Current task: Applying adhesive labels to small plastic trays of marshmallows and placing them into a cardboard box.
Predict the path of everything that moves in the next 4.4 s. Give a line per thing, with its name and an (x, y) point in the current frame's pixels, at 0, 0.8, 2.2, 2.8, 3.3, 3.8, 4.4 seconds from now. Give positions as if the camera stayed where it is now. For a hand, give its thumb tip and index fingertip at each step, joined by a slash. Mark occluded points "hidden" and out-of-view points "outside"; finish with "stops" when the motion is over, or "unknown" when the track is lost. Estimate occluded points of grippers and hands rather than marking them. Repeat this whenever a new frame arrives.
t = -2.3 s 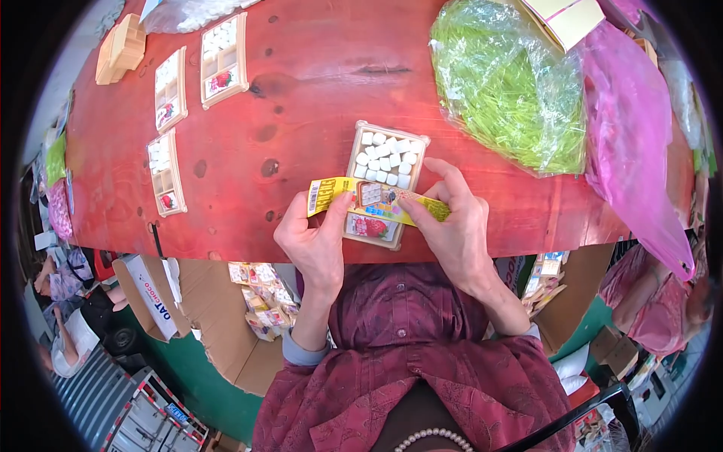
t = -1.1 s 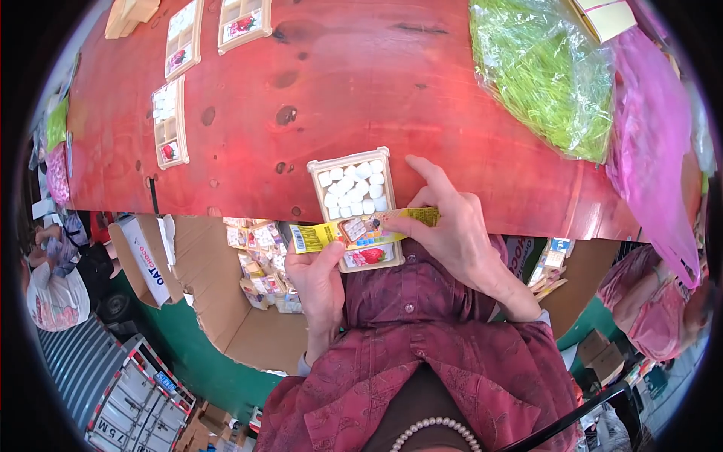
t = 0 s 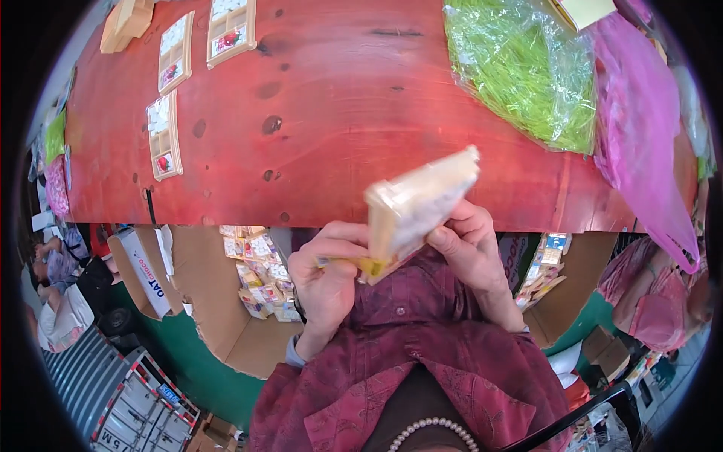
beige plastic tray of marshmallows: (416, 215) (498, 285) (508, 250) (410, 185) (342, 205) (241, 309) hidden
yellow adhesive label strip: (373, 268) (455, 294) (470, 271) (406, 212) (353, 234) (243, 306) hidden
left hand: (361, 263)/(354, 244) (444, 293)/(444, 250) (443, 246)/(437, 230) (384, 212)/(381, 187) (336, 237)/(333, 210) (242, 316)/(241, 306) (188, 258)/(189, 249)
right hand: (429, 236)/(410, 211) (501, 262)/(477, 273) (509, 234)/(485, 237) (426, 221)/(422, 185) (366, 258)/(378, 199) (374, 224)/(363, 197) (365, 236)/(357, 215)

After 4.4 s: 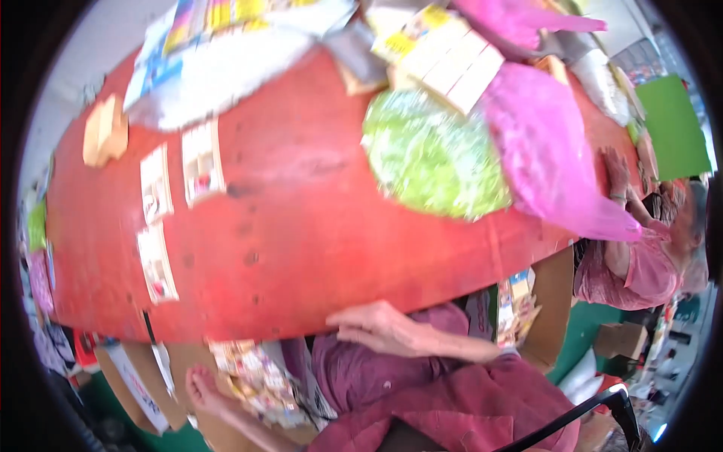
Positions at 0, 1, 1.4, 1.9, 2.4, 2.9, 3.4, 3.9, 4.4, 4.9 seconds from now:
yellow adhesive label strip: (409, 34) (426, 33) (388, 113) (397, 142) (418, 148) (428, 160) (425, 168) (425, 169) (420, 173) (430, 168)
pale yellow label backing sheets: (443, 56) (450, 52) (425, 130) (437, 154) (452, 155) (459, 168) (454, 176) (455, 179) (450, 181) (458, 177)
left hand: (192, 373)/(190, 366) (393, 147)/(398, 150) (366, 156)/(370, 140) (358, 198)/(374, 183) (373, 216)/(386, 203) (403, 231)/(410, 218) (413, 240)/(414, 234) (412, 242)/(411, 236) (415, 244)/(413, 240) (419, 243)/(418, 237)
right hand: (344, 336)/(335, 322) (445, 101)/(446, 89) (438, 212)/(433, 192) (396, 211)/(400, 166) (406, 222)/(414, 190) (428, 236)/(431, 213) (429, 246)/(433, 224) (429, 250)/(430, 228) (429, 251)/(429, 232) (430, 242)/(436, 232)

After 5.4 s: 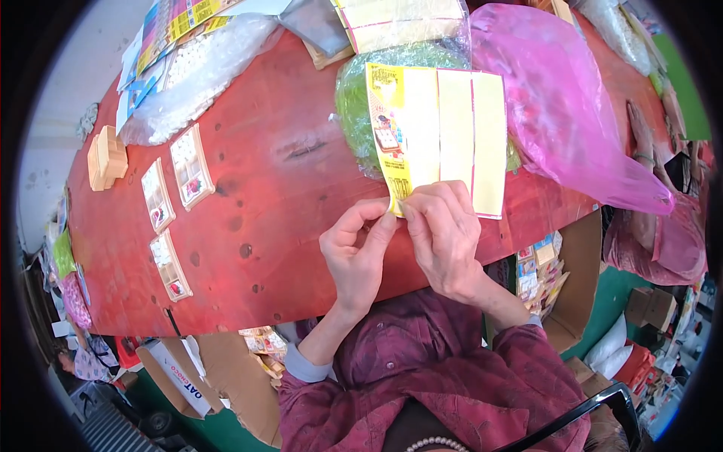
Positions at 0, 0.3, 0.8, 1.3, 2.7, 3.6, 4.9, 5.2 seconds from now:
beige plastic tray of marshmallows: (169, 266) (169, 266) (169, 266) (169, 266) (169, 266) (239, 256) (285, 252) (285, 252)
yellow adhesive label strip: (389, 136) (392, 126) (571, 140) (609, 179) (567, 189) (508, 214) (328, 248) (317, 256)
pale yellow label backing sheets: (441, 138) (447, 132) (465, 128) (383, 29) (389, 13) stops
left hand: (390, 215)/(393, 205) (376, 201)/(379, 200) (328, 106)/(336, 115) (278, 1)/outside (339, 111)/(319, 79) (258, 260)/(224, 250) (322, 255)/(348, 225) (315, 247)/(347, 224)
right hand: (409, 207)/(411, 203) (412, 202)/(414, 199) (623, 195)/(623, 171) (642, 245)/(647, 210) (608, 206)/(601, 219) (598, 229)/(591, 185) (370, 333)/(351, 321) (371, 360)/(354, 330)

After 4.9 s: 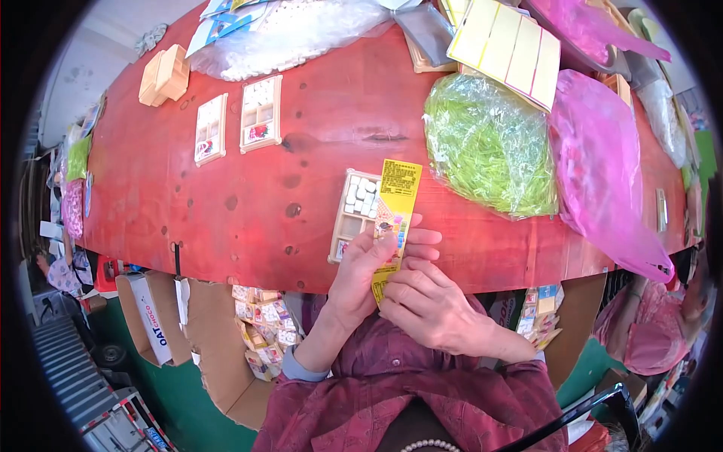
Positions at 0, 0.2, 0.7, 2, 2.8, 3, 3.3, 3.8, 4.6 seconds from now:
beige plastic tray of marshmallows: (358, 218) (358, 218) (358, 218) (358, 218) (358, 218) (342, 235) (317, 265) (306, 276) (319, 267)
yellow adhesive label strip: (392, 228) (383, 232) (439, 267) (362, 232) (359, 232) (347, 255) (328, 284) (325, 293) (325, 296)
left hand: (391, 231)/(413, 214) (383, 222)/(412, 213) (432, 290)/(445, 269) (321, 223)/(308, 210) (322, 224)/(308, 213) (312, 253)/(295, 243) (296, 291)/(274, 286) (305, 311)/(315, 291) (314, 306)/(317, 284)
right hand: (401, 319)/(390, 303) (400, 344)/(398, 309) (473, 237)/(477, 227) (401, 245)/(410, 231) (396, 240)/(405, 234) (384, 254)/(392, 247) (362, 273)/(368, 264) (356, 279)/(361, 266) (362, 292)/(370, 275)

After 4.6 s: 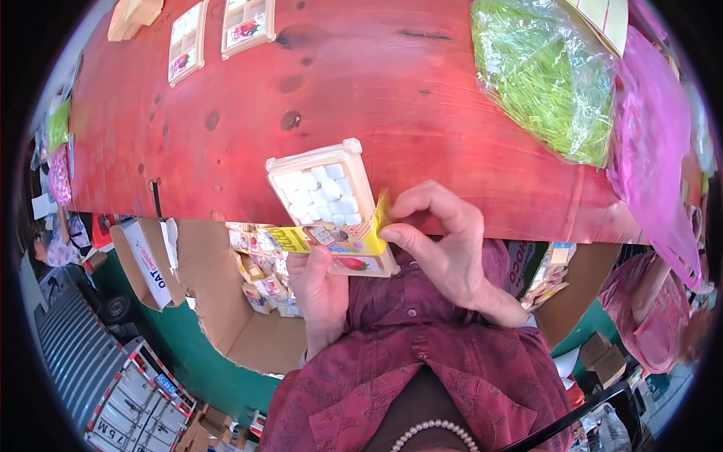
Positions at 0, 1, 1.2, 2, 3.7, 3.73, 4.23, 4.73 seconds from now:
beige plastic tray of marshmallows: (331, 211) (478, 298) (485, 304) (482, 303) (424, 210) (423, 211) (413, 206) (402, 212)
yellow adhesive label strip: (333, 237) (424, 293) (436, 300) (446, 289) (432, 234) (430, 235) (423, 231) (414, 240)
left hand: (319, 250)/(322, 218) (416, 306)/(415, 294) (428, 294)/(425, 289) (442, 283)/(438, 287) (404, 226)/(418, 205) (400, 223)/(416, 202) (388, 220)/(406, 198) (403, 240)/(396, 199)
right hand: (383, 234)/(395, 211) (480, 276)/(453, 272) (484, 281)/(454, 280) (484, 260)/(467, 270) (465, 228)/(451, 200) (465, 224)/(451, 198) (450, 226)/(440, 203) (439, 231)/(428, 215)

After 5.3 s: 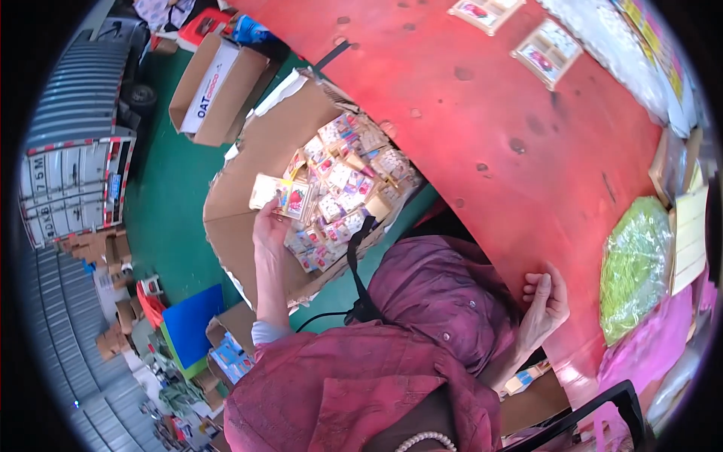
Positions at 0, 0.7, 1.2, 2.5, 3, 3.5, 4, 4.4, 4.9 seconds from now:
beige plastic tray of marshmallows: (280, 197) (266, 209) hidden hidden hidden hidden hidden hidden hidden
beige plastic tray of marshmallows: (547, 53) (547, 53) (547, 53) (559, 100) (561, 106) stops
beige plastic tray of marshmallows: (486, 9) (486, 9) (486, 9) (486, 9) (489, 12) (468, 58) (466, 52) (472, 55) (546, 87)
pale yellow label backing sheets: (688, 240) (688, 240) (688, 240) (688, 240) (688, 240) (688, 240) (688, 240) (694, 238) (703, 241)
left hand: (276, 199)/(280, 190) (284, 222)/(294, 229) (280, 190)/(280, 189) (558, 107)/(559, 68) (496, 25)/outside (465, 74)/(461, 41) (464, 66)/(453, 33) (462, 61)/(451, 32) (575, 136)/(580, 116)
right hand: (548, 276)/(547, 263) (548, 264)/(549, 254) (543, 264)/(544, 254) (527, 264)/(536, 258) (530, 266)/(537, 260) (558, 280)/(564, 271) (670, 284)/(685, 270) (675, 272)/(684, 260) unknown

